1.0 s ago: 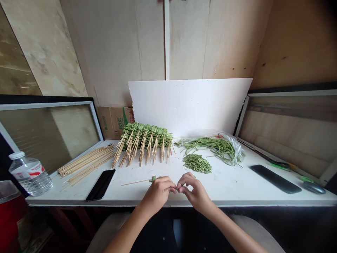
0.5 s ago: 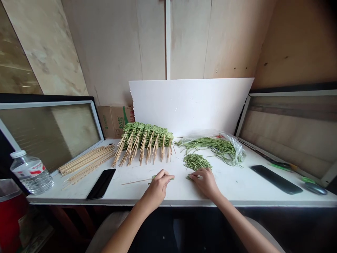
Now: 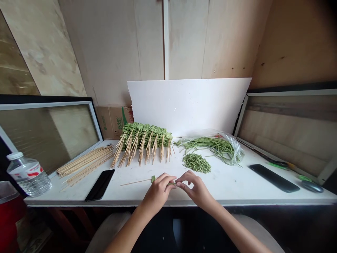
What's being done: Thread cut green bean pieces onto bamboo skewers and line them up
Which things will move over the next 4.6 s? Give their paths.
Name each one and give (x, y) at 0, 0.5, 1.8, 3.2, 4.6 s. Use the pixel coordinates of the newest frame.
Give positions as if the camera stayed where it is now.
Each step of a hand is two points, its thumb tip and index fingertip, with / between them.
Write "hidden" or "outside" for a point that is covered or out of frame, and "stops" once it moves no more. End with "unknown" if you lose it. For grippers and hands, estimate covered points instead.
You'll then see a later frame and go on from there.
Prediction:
cut green bean piece: (175, 183) (177, 185) (176, 183) (186, 180) (182, 171)
left hand: (173, 184)/(178, 178) (174, 184)/(179, 186) (175, 185)/(178, 176) (171, 178)/(170, 183) (140, 180)/(140, 182)
right hand: (178, 182)/(177, 182) (179, 183)/(179, 186) (179, 185)/(177, 182) (185, 180)/(185, 183) (184, 174)/(183, 175)

